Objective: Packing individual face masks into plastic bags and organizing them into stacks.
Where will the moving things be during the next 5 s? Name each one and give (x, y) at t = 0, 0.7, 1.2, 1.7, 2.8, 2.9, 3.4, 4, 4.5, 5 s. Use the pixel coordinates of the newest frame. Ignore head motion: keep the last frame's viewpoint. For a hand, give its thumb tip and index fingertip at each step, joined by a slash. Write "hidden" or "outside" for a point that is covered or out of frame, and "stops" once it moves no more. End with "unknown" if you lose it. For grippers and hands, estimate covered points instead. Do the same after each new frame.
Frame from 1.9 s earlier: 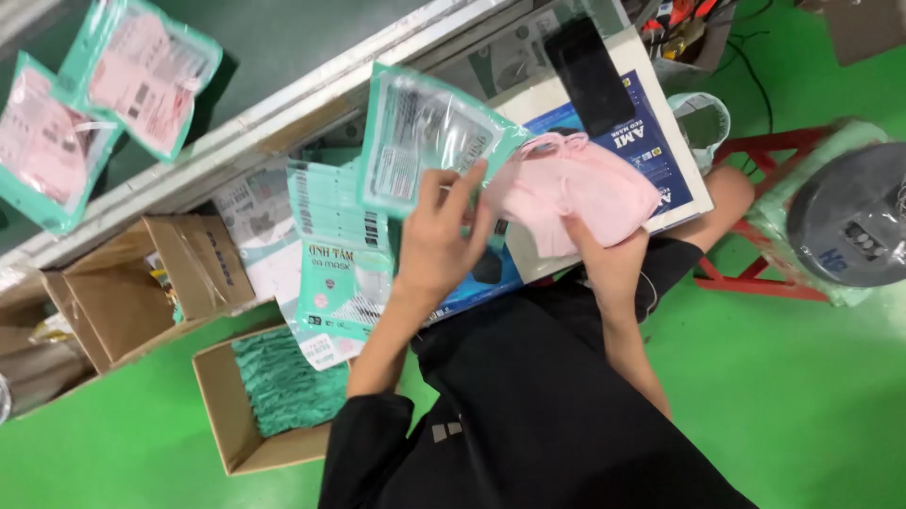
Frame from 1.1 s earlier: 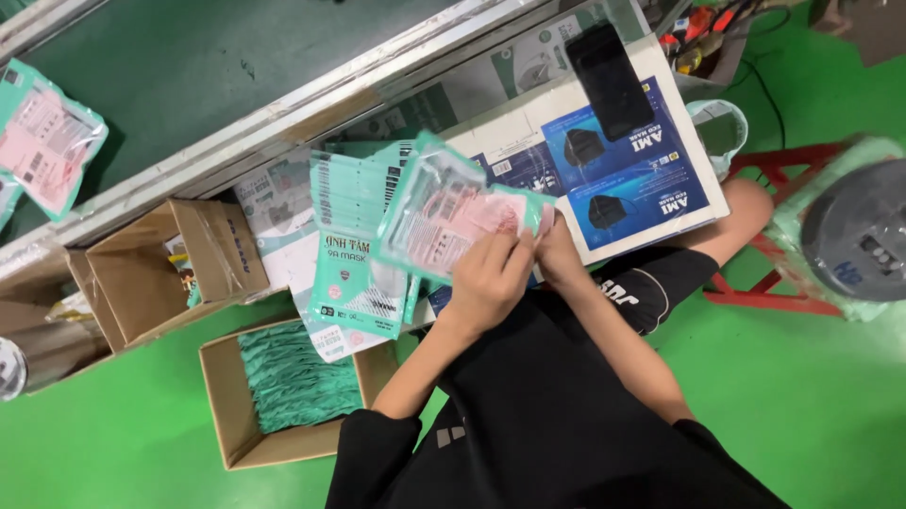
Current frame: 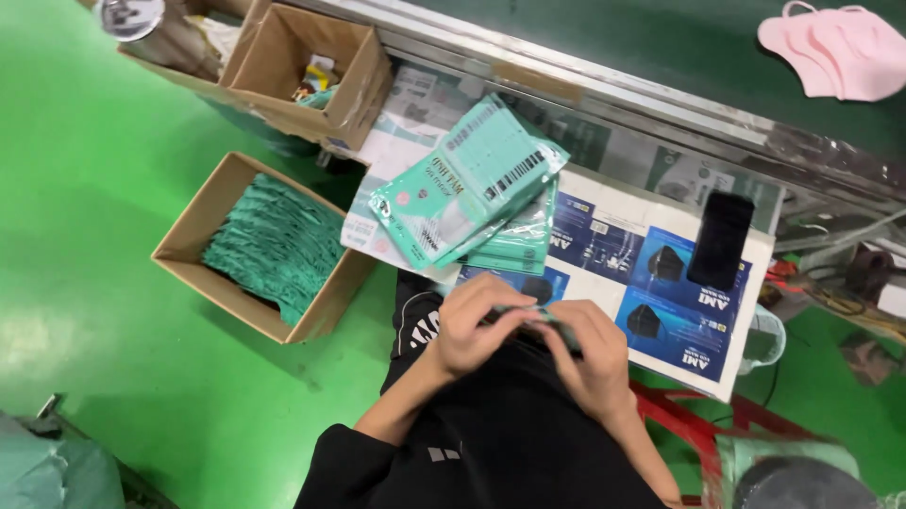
teal plastic mask bag: (535, 320) (513, 221) (540, 198) (628, 193) outside stops
stack of pink face masks: hidden hidden hidden (612, 215) outside stops
stack of pink face masks: (838, 54) (838, 54) (838, 54) (838, 54) hidden hidden hidden (554, 57) (581, 219) (601, 244)
left hand: (529, 313)/(524, 301) (497, 243)/(499, 220) (499, 200)/(505, 180) (563, 230)/(572, 200) (467, 249)/(465, 236) (463, 248)/(463, 237) (474, 234)/(484, 230) (493, 195)/(480, 160) (582, 238)/(588, 213) (599, 253)/(603, 185)
right hand: (530, 340)/(545, 312) (539, 251)/(535, 233) (572, 233)/(574, 218) (673, 245)/(709, 251) (622, 81)/(643, 57) unknown

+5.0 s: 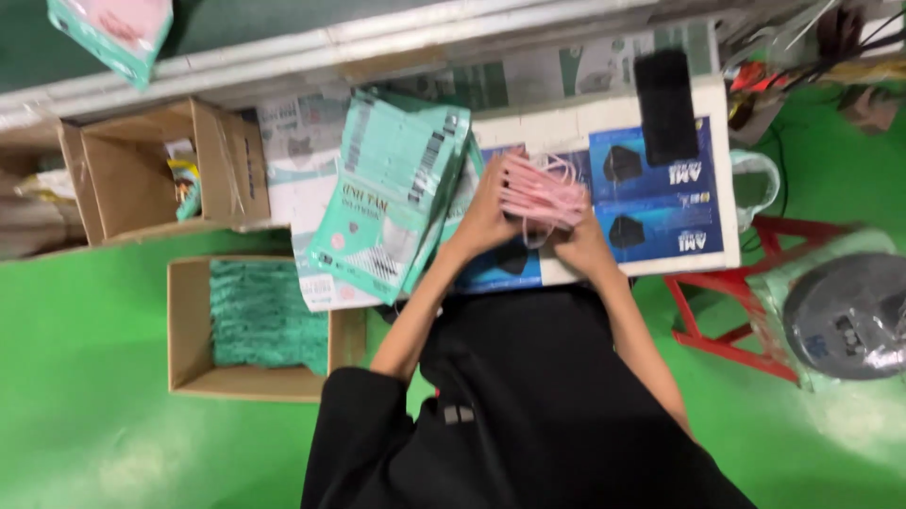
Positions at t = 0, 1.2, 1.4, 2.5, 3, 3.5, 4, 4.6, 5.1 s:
stack of pink face masks: (542, 192) (595, 229) (535, 311) (603, 219) (551, 216) (492, 230) (474, 265) hidden hidden
teal plastic mask bag: hidden (474, 205) (477, 205) (460, 161) (463, 163) (476, 190) (497, 257) (524, 364) (511, 356)
left hand: (543, 222)/(515, 148) (447, 249)/(456, 223) (459, 243)/(466, 227) (517, 227)/(526, 190) (507, 217)/(505, 192) (524, 261)/(534, 241) (517, 315)/(515, 297) (526, 336)/(519, 329) (507, 345)/(500, 344)
right hand: (544, 228)/(551, 182) (588, 256)/(614, 224) (559, 316)/(542, 284) (571, 241)/(596, 202) (540, 222)/(547, 198) (531, 235)/(538, 199) (540, 252)/(538, 234) (570, 310)/(567, 298) (547, 306)/(548, 294)

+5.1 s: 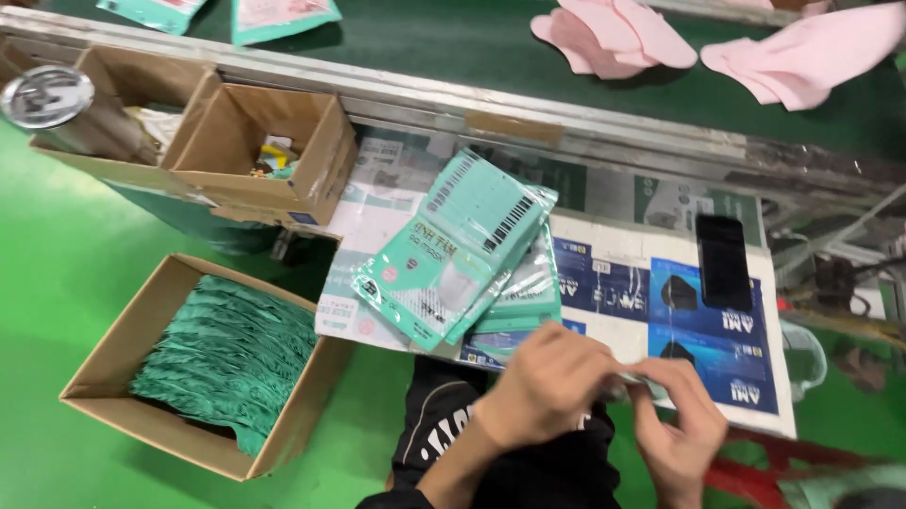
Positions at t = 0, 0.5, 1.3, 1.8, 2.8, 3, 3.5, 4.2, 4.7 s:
stack of pink face masks: hidden hidden (503, 92) (463, 76) hidden hidden hidden hidden hidden
teal plastic mask bag: (623, 379) (582, 356) (499, 97) (472, 107) (472, 107) (472, 107) hidden hidden hidden
stack of pink face masks: (613, 37) (613, 37) hidden hidden (632, 284) (638, 279) (649, 283) (676, 303) (702, 355)
teal plastic mask bag: hidden hidden hidden hidden hidden hidden hidden (539, 275) (606, 272)
left hand: (609, 380)/(611, 370) (553, 345)/(555, 332) (414, 289)/(388, 266) (518, 279)/(507, 249) (610, 347)/(603, 268) (612, 351)/(597, 258) (596, 350)/(601, 281) (507, 320)/(518, 295) (580, 325)/(608, 297)
right hand: (631, 376)/(639, 359) (616, 369)/(622, 358) (570, 127)/(575, 102) unknown

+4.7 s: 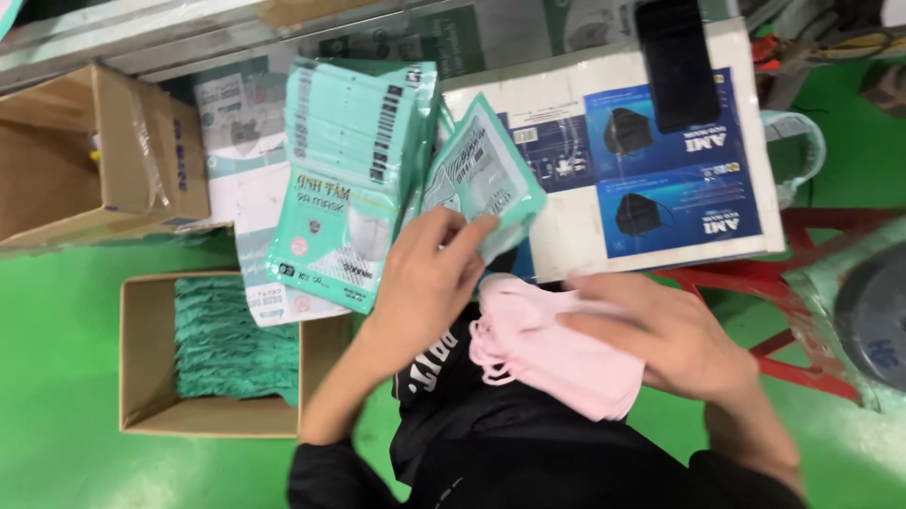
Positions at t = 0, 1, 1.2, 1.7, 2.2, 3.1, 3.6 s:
stack of pink face masks: (559, 346) (626, 235) (598, 248) (548, 257) (504, 224) hidden hidden
teal plastic mask bag: (481, 184) (474, 181) (451, 196) (448, 205) (498, 216) (552, 314) (516, 319)
left hand: (473, 259)/(489, 220) (502, 254)/(502, 216) (514, 253)/(506, 211) (530, 269)/(530, 237) (540, 300)/(551, 261) (533, 309)/(540, 291) (528, 328)/(530, 305)
right hand: (594, 352)/(570, 310) (615, 272)/(635, 226) (592, 268)/(604, 233) (567, 263)/(580, 211) (560, 252)/(556, 230) (579, 306)/(574, 282) (573, 307)/(565, 293)

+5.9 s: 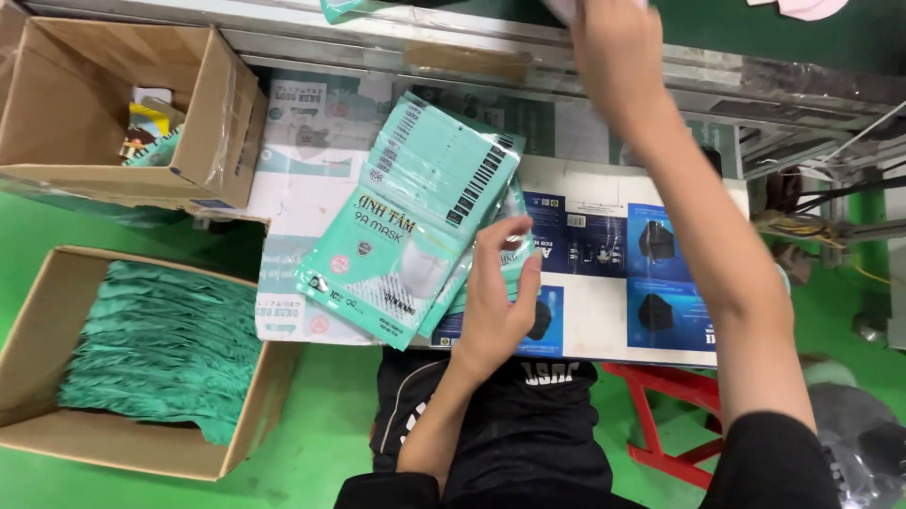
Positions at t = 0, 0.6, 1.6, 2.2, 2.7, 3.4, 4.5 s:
stack of pink face masks: hidden (551, 221) (582, 265) (648, 280) (584, 392) (657, 323) (593, 309)
teal plastic mask bag: hidden hidden hidden (508, 230) (551, 233) (553, 251) (592, 299)
left hand: (538, 259)/(520, 215) (553, 268)/(542, 230) (548, 303)/(545, 244) (474, 293)/(492, 257) (528, 286)/(543, 266) (550, 306)/(568, 280) (654, 391)/(658, 384)

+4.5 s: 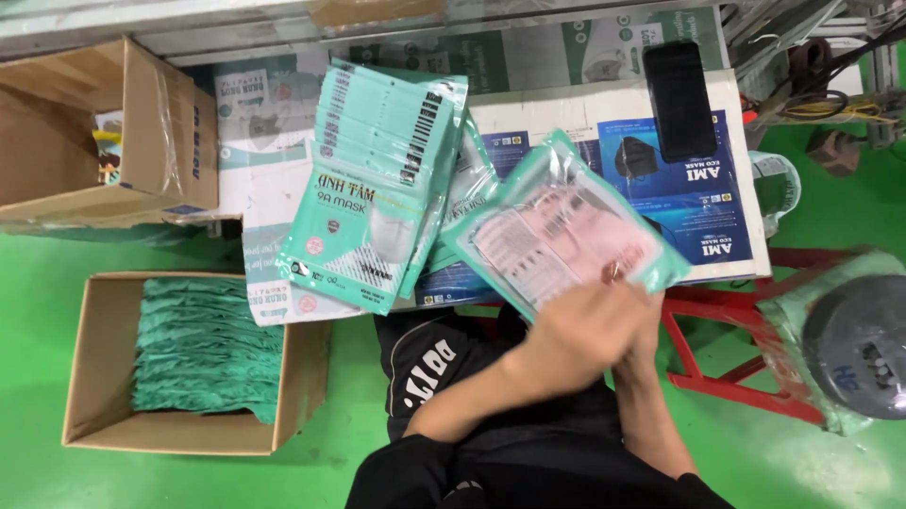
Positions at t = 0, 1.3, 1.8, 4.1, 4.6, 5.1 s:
stack of pink face masks: (569, 247) hidden hidden hidden outside outside
teal plastic mask bag: (566, 238) (260, 463) hidden hidden outside outside
left hand: (628, 320)/(629, 312) (567, 298)/(568, 283) (549, 332)/(546, 331) (593, 219)/(594, 196) (591, 224)/(596, 204) (590, 221)/(598, 205)
right hand: (627, 285)/(624, 255) (627, 287)/(617, 263) (633, 303)/(619, 280) unknown

